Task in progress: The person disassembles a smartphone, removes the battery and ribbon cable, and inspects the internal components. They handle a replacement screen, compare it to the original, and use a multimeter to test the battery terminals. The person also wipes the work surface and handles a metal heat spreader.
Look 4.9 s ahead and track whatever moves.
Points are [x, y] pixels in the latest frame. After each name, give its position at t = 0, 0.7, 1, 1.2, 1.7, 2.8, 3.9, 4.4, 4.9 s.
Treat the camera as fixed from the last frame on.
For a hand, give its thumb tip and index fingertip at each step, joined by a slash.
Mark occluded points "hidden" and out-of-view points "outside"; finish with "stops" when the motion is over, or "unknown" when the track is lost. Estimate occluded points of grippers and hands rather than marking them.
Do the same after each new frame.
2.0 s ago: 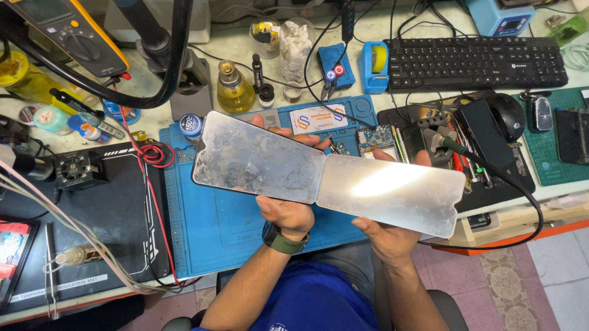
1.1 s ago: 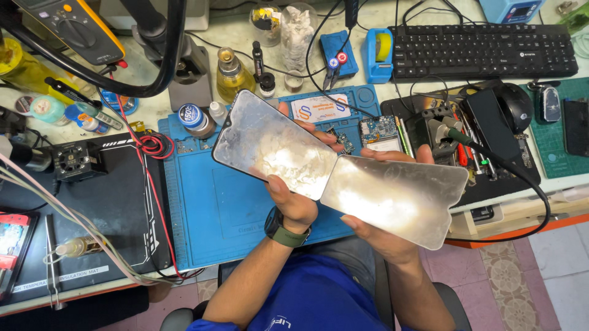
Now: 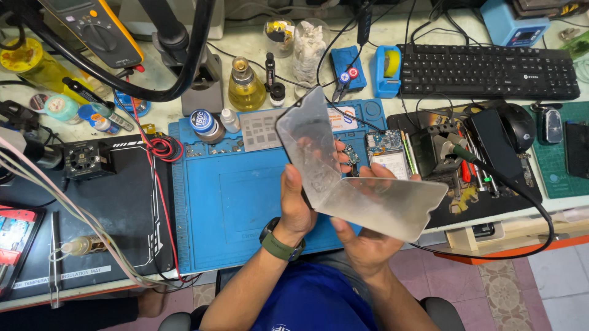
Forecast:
phone screen with green backing and silver inner sheet: [333, 184] [366, 159] [367, 161] [365, 164] [366, 165] [240, 182] hidden hidden hidden
left hand: [286, 171]/[329, 138] [375, 202]/[347, 139] [366, 211]/[351, 144] [360, 212]/[350, 145] [347, 209]/[340, 147] [245, 226]/[260, 160] unknown
right hand: [338, 218]/[412, 175] [373, 186]/[373, 157] [373, 185]/[370, 158] [371, 184]/[373, 154] [368, 185]/[396, 148] [254, 209]/[260, 144] [265, 206]/[261, 178] [294, 177]/[294, 159] [307, 172]/[303, 162]

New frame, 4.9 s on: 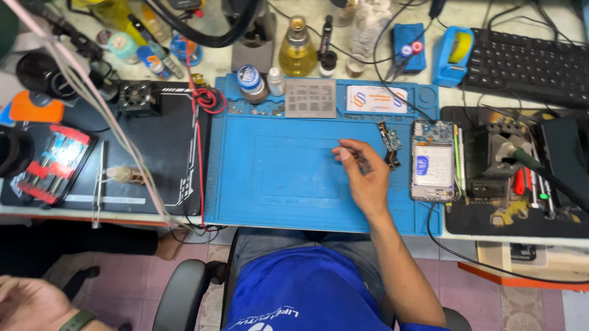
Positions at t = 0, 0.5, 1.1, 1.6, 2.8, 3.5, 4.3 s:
phone screen with green backing and silver inner sheet: hidden [5, 296] [17, 289] [99, 248] [349, 184] [336, 177] [339, 170]
phone screen with grey back and orange flex cable: hidden outside [4, 307] [149, 281] [353, 244] [357, 181] [354, 186]
left hand: outside outside outside [131, 311]/[186, 261] [311, 183]/[347, 195] [329, 200]/[360, 183] [317, 164]/[375, 152]
right hand: [343, 153]/[341, 142] [348, 152]/[346, 143] [348, 154]/[345, 146] [347, 155]/[344, 145] [394, 288]/[373, 231] [328, 243]/[351, 205] [332, 232]/[349, 203]

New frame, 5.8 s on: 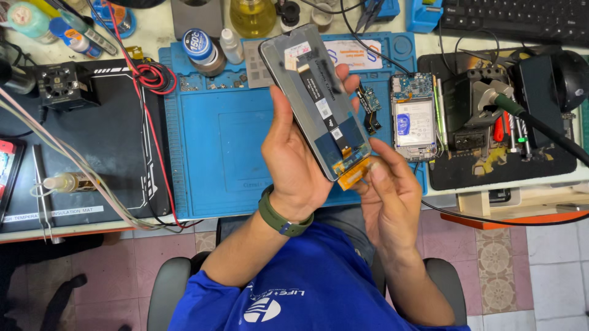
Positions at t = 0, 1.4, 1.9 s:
phone screen with grey back and orange flex cable: [316, 103] [342, 101] [340, 98]
left hand: [268, 90]/[323, 61] [327, 123]/[335, 70] [338, 101]/[318, 54]
right hand: [378, 168]/[374, 140] [358, 183]/[364, 147] [360, 169]/[360, 131]

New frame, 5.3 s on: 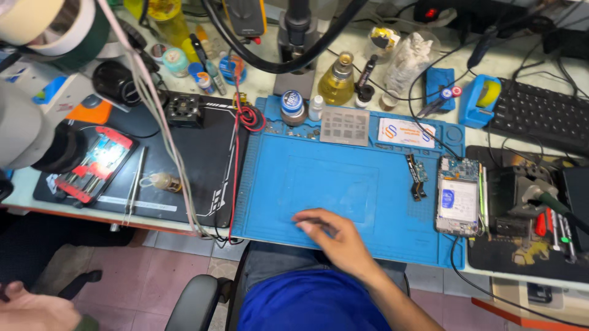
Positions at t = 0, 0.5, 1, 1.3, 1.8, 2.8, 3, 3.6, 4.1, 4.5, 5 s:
opened smartphone with exposed board and battery: [458, 196] [458, 196] [458, 196] [458, 196] [458, 196] [458, 195] [457, 195] [470, 192] [411, 230] [392, 260] [394, 263]
left hand: outside [147, 218]/[137, 226] [215, 203]/[201, 200] [226, 198]/[215, 194] [191, 198]/[168, 198] [160, 194]/[118, 194] [247, 196]/[226, 188] [430, 199]/[427, 168] [395, 236]/[370, 183] [373, 265]/[346, 208] [364, 253]/[354, 209]
right hand: [305, 227]/[296, 218] [430, 203]/[439, 192] [416, 183]/[425, 169] [416, 179]/[424, 168] [417, 181]/[423, 172] [439, 207]/[466, 191] [435, 208]/[477, 192] [436, 208]/[493, 190] [439, 258]/[478, 220] [440, 257]/[451, 222] [441, 265]/[458, 233]

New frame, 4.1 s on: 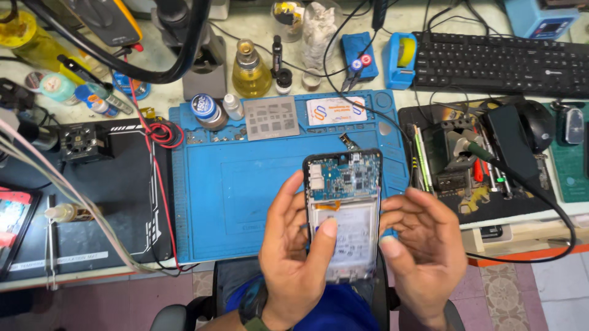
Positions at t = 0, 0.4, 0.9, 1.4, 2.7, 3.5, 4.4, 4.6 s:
opened smartphone with exposed board and battery: [342, 216] [329, 252] [332, 252] [334, 253] [327, 234] [305, 200] stops
yellow and grey multimeter: [109, 18] [109, 18] hidden hidden hidden hidden outside outside
left hand: [332, 224]/[298, 176] [314, 262]/[276, 209] [302, 252]/[284, 209] [300, 248]/[287, 206] [305, 227]/[292, 193] [304, 194]/[279, 161] [95, 30]/[80, 24] [109, 7]/[94, 13]
right hand: [379, 233]/[407, 187] [379, 233]/[385, 194] [383, 239]/[394, 203] [383, 238]/[392, 202] [348, 211]/[348, 184] [334, 219]/[334, 203] [334, 204]/[332, 188] [334, 203]/[332, 189]

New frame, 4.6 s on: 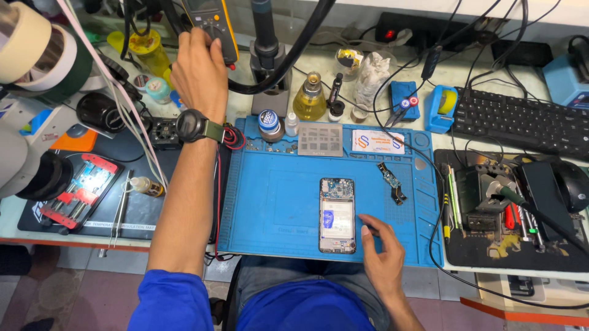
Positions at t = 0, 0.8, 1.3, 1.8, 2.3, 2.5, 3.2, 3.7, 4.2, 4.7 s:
red multimeter test lead: [219, 182] [219, 182] [219, 182] [219, 182] [219, 182] [219, 182] [219, 182] [219, 182] [215, 197] [250, 219]
grey test lead: [147, 152] [147, 152] [147, 152] [147, 152] [147, 152] [147, 152] [147, 152] [147, 152] [169, 193] [213, 221]
left hand: [217, 38]/[205, 41] [207, 36]/[217, 49] [214, 44]/[205, 40] [211, 17]/[194, 9] [220, 18]/[197, 17] [220, 21]/[195, 19] [194, 25]/[177, 17] [238, 263]/[202, 263] [206, 270]/[200, 261] [278, 290]/[285, 276]
right hand: [364, 229]/[364, 215] [357, 231]/[357, 219] [359, 230]/[357, 219] [359, 231]/[358, 221] [359, 231]/[357, 221] [358, 231]/[357, 221] [360, 231]/[359, 220] [362, 232]/[361, 221] [363, 233]/[361, 222] [308, 314]/[288, 275]

